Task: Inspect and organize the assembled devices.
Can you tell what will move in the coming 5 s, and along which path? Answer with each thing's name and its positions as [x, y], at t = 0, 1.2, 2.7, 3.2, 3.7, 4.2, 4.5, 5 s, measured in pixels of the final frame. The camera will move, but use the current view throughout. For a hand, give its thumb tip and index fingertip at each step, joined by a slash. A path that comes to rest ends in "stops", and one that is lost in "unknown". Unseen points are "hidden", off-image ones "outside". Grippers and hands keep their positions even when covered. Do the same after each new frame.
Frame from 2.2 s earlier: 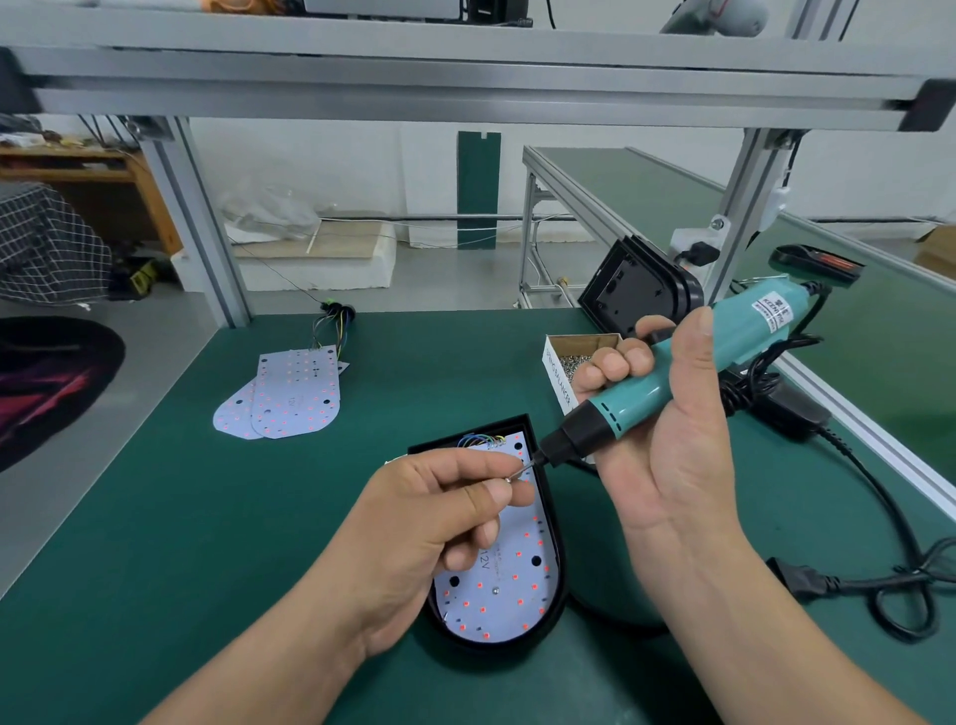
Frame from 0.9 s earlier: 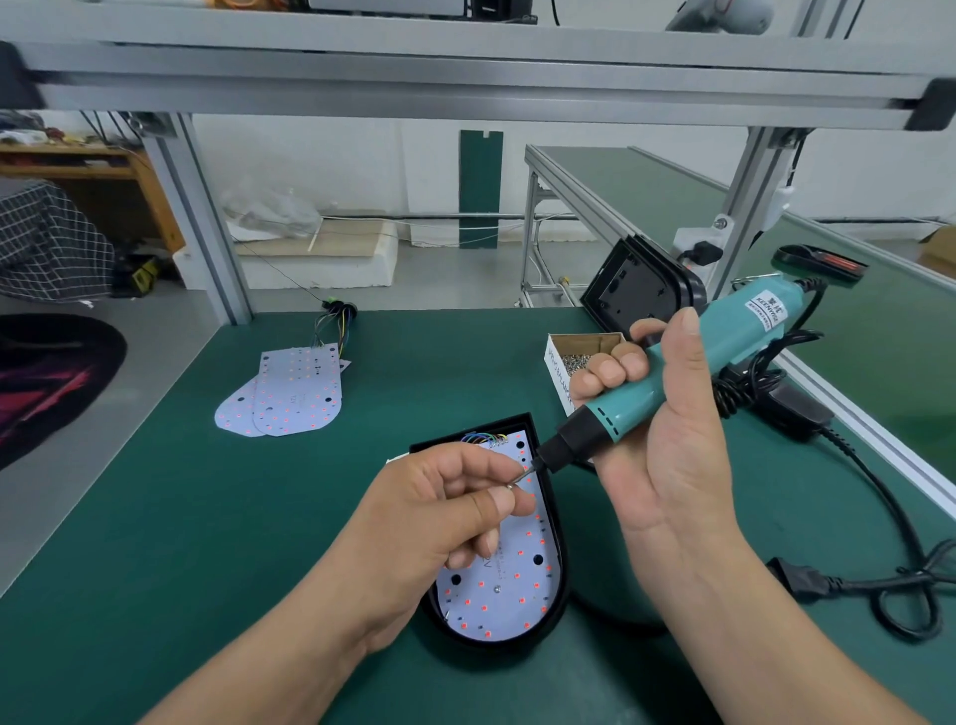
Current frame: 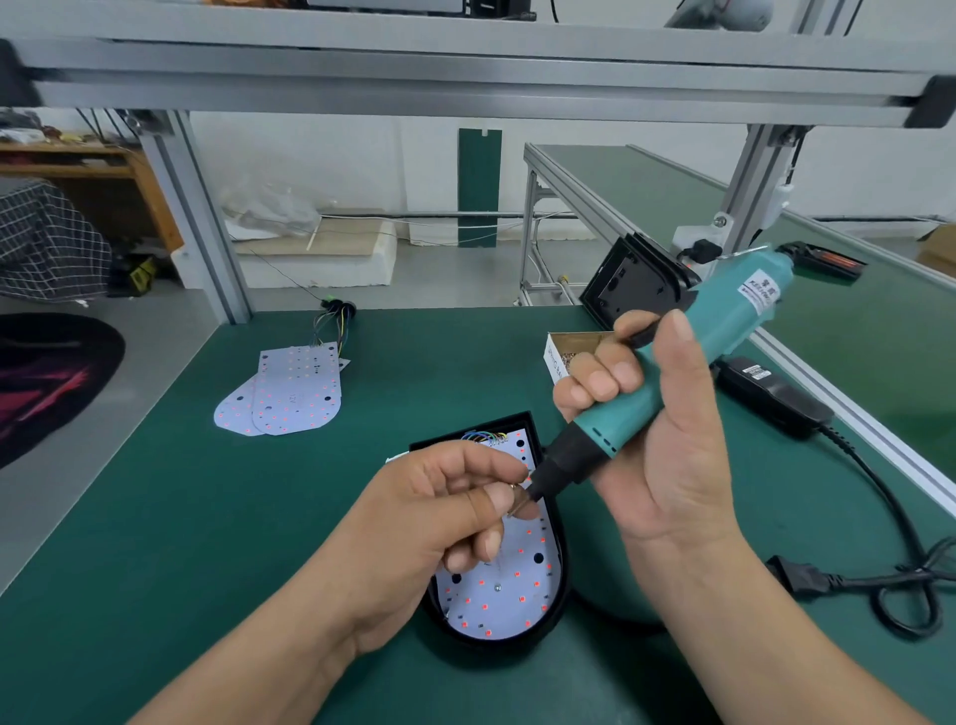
teal electric screwdriver: [668, 366] [678, 359] [697, 358] [674, 353] [650, 338] [621, 334] [673, 339] [701, 356]
small silver screw: [512, 505] [516, 491] [543, 453] [537, 463] [535, 469] hidden hidden hidden
left hand: [506, 500]/[524, 483] [501, 507]/[513, 494] [545, 508]/[515, 519] [541, 497]/[514, 511] [534, 503]/[511, 523] [520, 509]/[508, 525] [511, 510]/[516, 521] [414, 433]/[437, 416]
right hand: [652, 316]/[621, 332] [644, 316]/[631, 328] [677, 311]/[659, 336] [639, 320]/[637, 341] [594, 321]/[588, 336] [553, 340]/[543, 333] [616, 319]/[601, 319] [687, 307]/[667, 322]

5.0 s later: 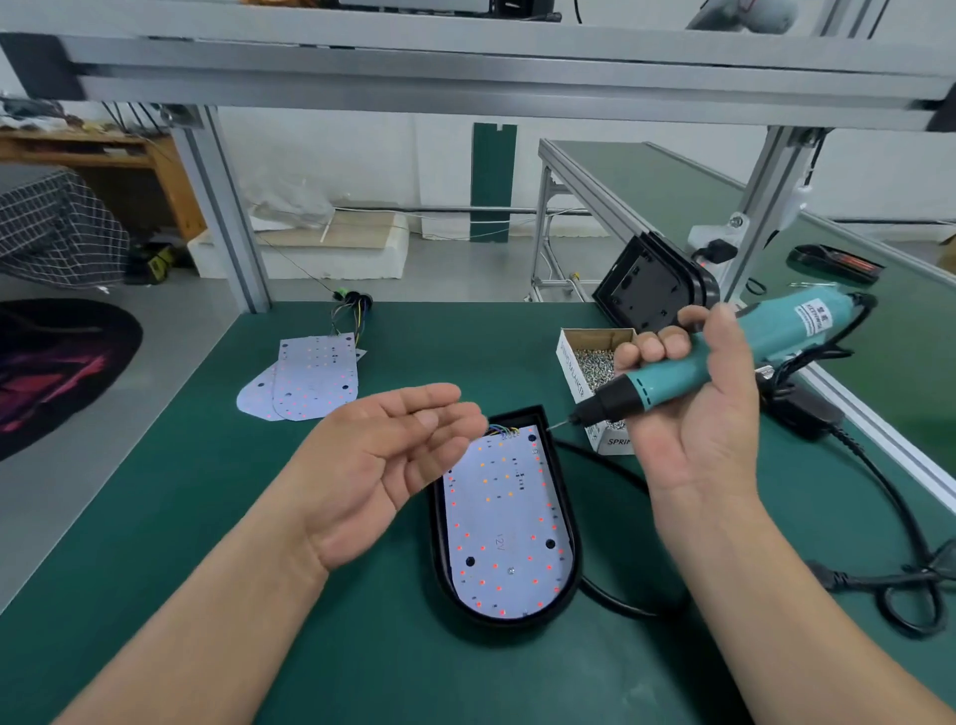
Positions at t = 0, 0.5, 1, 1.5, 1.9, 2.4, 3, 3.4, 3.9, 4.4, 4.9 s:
teal electric screwdriver: [714, 354] [705, 354] [697, 358] [688, 359] [673, 368] [684, 365] [692, 368] [693, 367] [709, 356] [605, 376] [596, 383]
black lamp housing with LED board and cable: [503, 517] [503, 517] [503, 517] [503, 517] [503, 517] [501, 518] [503, 516] [503, 516] [508, 465] [518, 491] [519, 492]
small silver screw: hidden [504, 460] [513, 468] [513, 476] [507, 464] [518, 458] [528, 452] [531, 452] [538, 443] [486, 519] [476, 530]
left hand: [432, 421]/[454, 406] [505, 465]/[523, 456] [507, 474]/[521, 461] [502, 486]/[519, 470] [495, 473]/[513, 438] [433, 469]/[427, 442] [507, 556]/[513, 553] [452, 496]/[389, 512] [449, 469]/[462, 497] stops
right hand: [702, 305]/[682, 320] [696, 305]/[668, 320] [673, 312]/[650, 325] [658, 314]/[642, 330] [676, 316]/[634, 332] [679, 315]/[645, 333] [678, 315]/[654, 333] [673, 317]/[653, 334] [701, 307]/[674, 323] [563, 361]/[560, 356] [552, 366]/[550, 364]

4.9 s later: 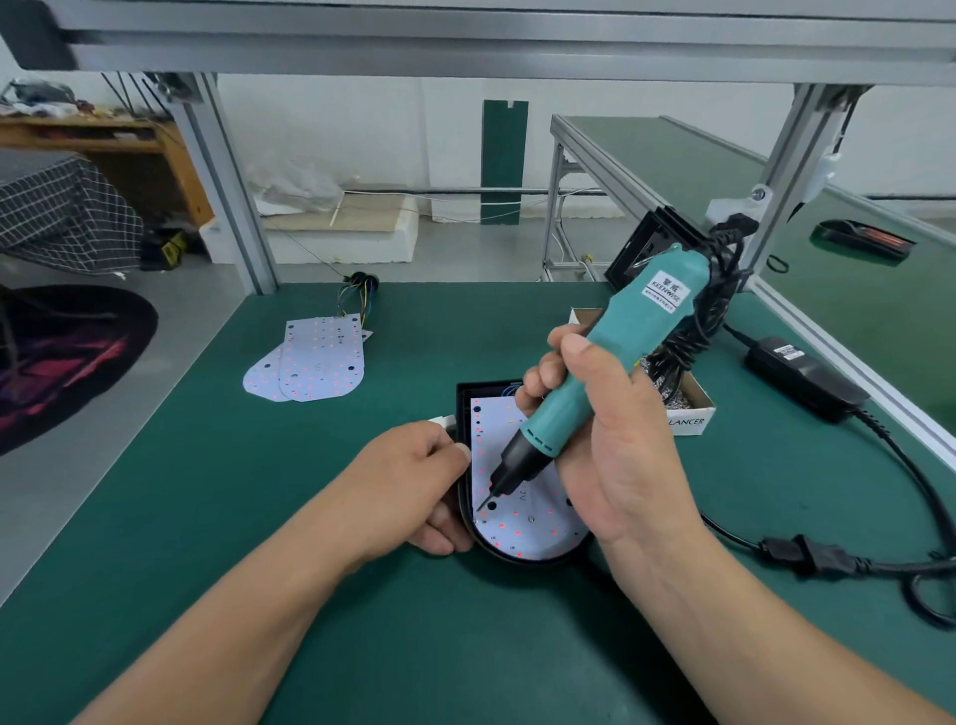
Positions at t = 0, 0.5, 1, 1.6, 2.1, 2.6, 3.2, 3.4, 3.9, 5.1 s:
teal electric screwdriver: [605, 360] [609, 356] [578, 366] [597, 360] [798, 316] [857, 335] [865, 334] [850, 327] [691, 289] [680, 325]
small silver screw: hidden hidden hidden hidden hidden hidden hidden hidden [496, 429] [511, 449]
left hand: [461, 451]/[461, 480] [459, 452]/[458, 460] [455, 457]/[469, 459] [442, 451]/[470, 456] [499, 412]/[508, 418] [623, 357]/[619, 373] [647, 360]/[635, 362] [612, 322]/[623, 326] [488, 442]/[495, 424] [497, 455]/[507, 442]
right hand: [560, 342]/[558, 341] [558, 341]/[562, 340] [523, 366]/[525, 359] [544, 351]/[550, 347] [776, 266]/[768, 276] [855, 291]/[843, 301] [852, 291]/[846, 298] [838, 283]/[832, 291] [660, 244]/[648, 251] [646, 291]/[636, 292]

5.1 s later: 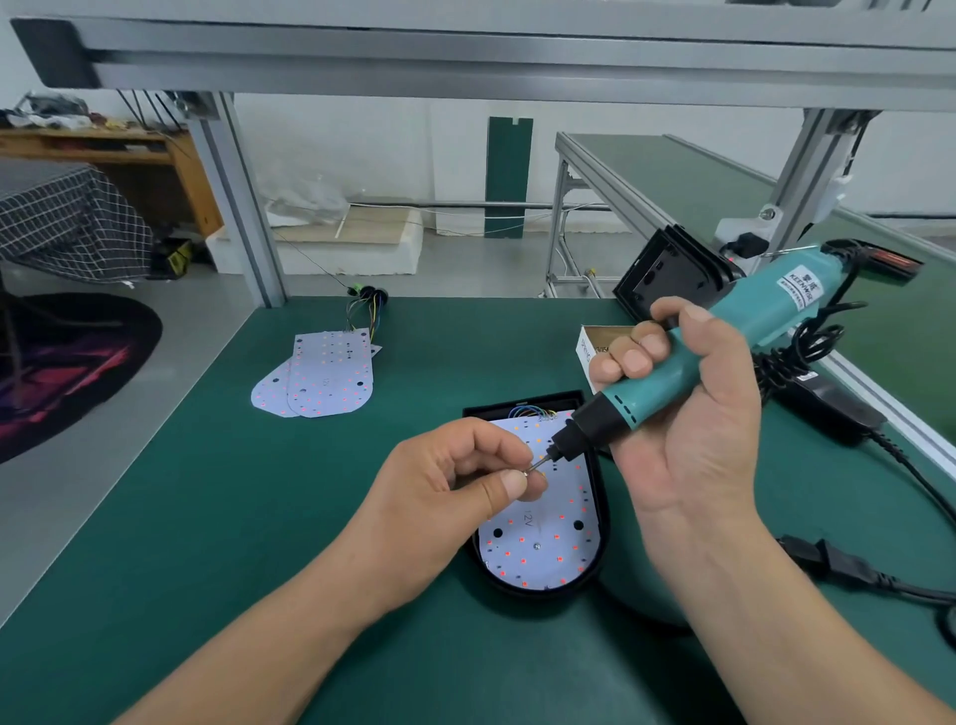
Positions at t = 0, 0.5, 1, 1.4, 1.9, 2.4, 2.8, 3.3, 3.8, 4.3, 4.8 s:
teal electric screwdriver: [702, 348] [685, 341] [692, 349] [705, 340] [670, 337] [651, 333] [629, 316] [605, 317] [584, 320] [690, 288] [784, 432]
black lamp housing with LED board and cable: [535, 496] [535, 496] [535, 496] [553, 500] [562, 530] [563, 531] [563, 532] [563, 538] [561, 541] [559, 536] [543, 517]
small silver screw: [527, 472] [524, 474] [521, 469] [535, 446] [521, 451] [513, 457] [510, 460] [503, 466] hidden hidden hidden
left hand: [513, 478]/[524, 465] [512, 482]/[523, 461] [443, 425]/[445, 409] [522, 494]/[492, 447] [514, 522]/[528, 459] [515, 523]/[526, 458] [506, 519]/[532, 469] [514, 480]/[495, 483] [508, 485]/[502, 471] [509, 484]/[504, 483] [498, 465]/[505, 460]
right hand: [667, 314]/[657, 315] [644, 311]/[630, 315] [661, 309]/[650, 321] [675, 302]/[663, 311] [629, 306]/[633, 323] [603, 313]/[608, 322] [567, 318]/[563, 315] [549, 322]/[548, 321] [527, 335]/[538, 350] [640, 285]/[601, 282] [737, 400]/[758, 411]

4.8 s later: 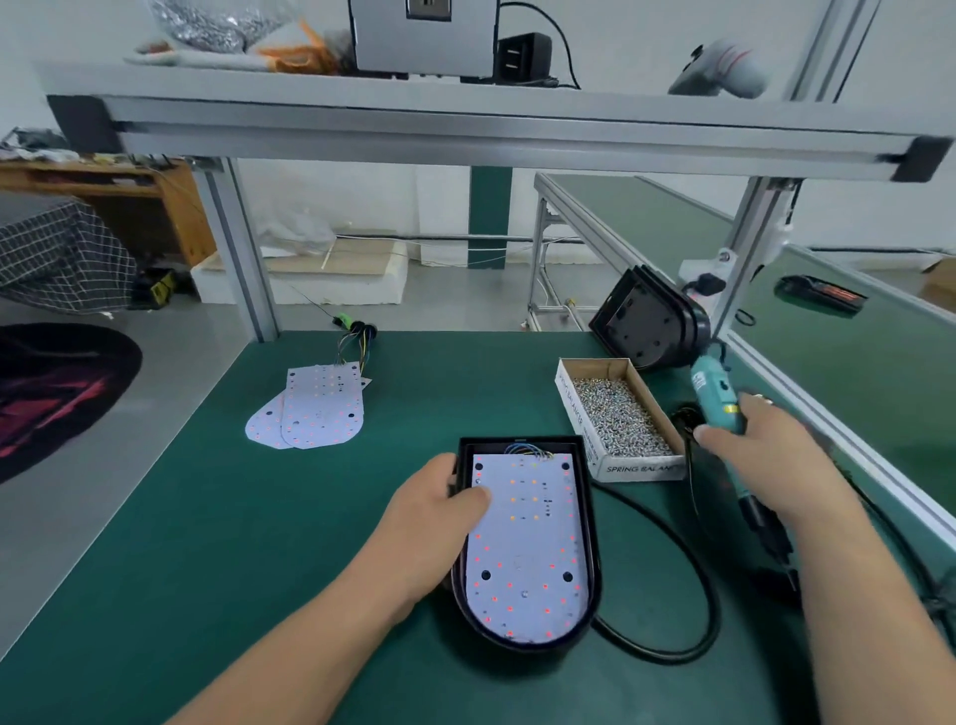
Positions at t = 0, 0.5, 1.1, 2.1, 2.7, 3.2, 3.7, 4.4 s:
teal electric screwdriver: [739, 456] [749, 465] [761, 475] stops
black lamp housing with LED board and cable: [526, 540] [503, 501] [538, 410] [449, 505] [565, 375] [689, 360] [717, 366] [552, 444]
left hand: [483, 491]/[490, 487] [457, 474]/[480, 467] [466, 441]/[514, 455] [473, 457]/[499, 451] [493, 494]/[526, 483] [514, 465]/[516, 491] [551, 420]/[567, 416] [511, 467]/[534, 444]
right hand: [700, 427]/[719, 437] [651, 407]/[635, 384] [576, 417]/[562, 390] [516, 483]/[521, 454] [572, 419]/[583, 376] [696, 386]/[689, 354] [724, 385]/[703, 354] [598, 411]/[581, 399]

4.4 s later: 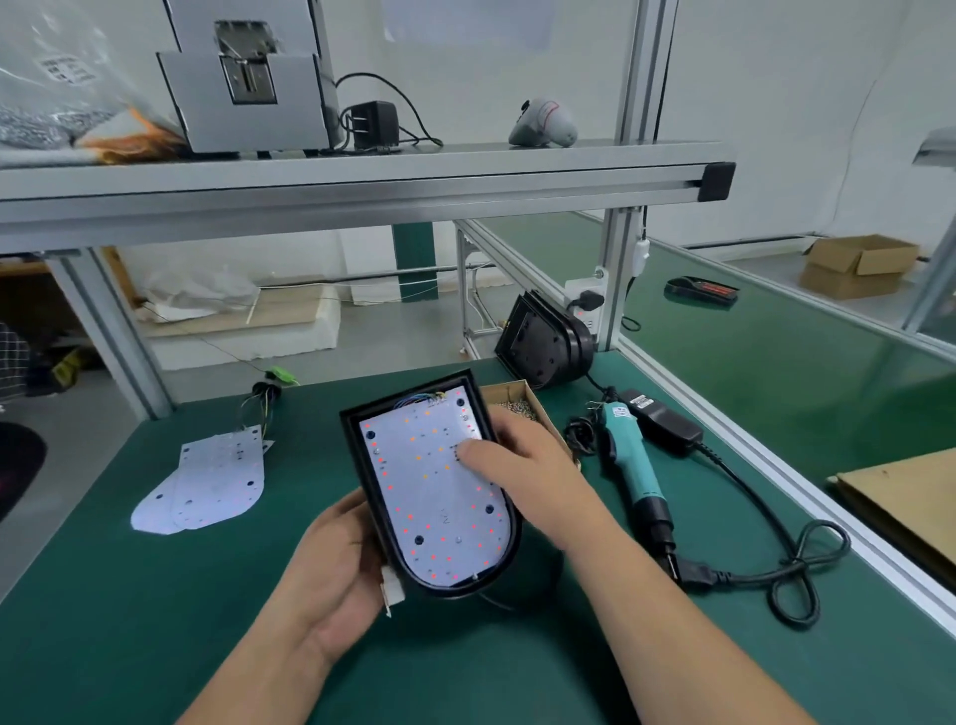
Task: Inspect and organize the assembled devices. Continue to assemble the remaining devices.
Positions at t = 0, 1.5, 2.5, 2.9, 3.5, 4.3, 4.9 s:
empty black lamp housing: [538, 342] [538, 342] [538, 342] [532, 342] [508, 331] [431, 552] [431, 552]
white LED board with wires: [220, 478] [220, 478] [220, 478] [220, 478] [220, 478] [220, 478] [235, 463]

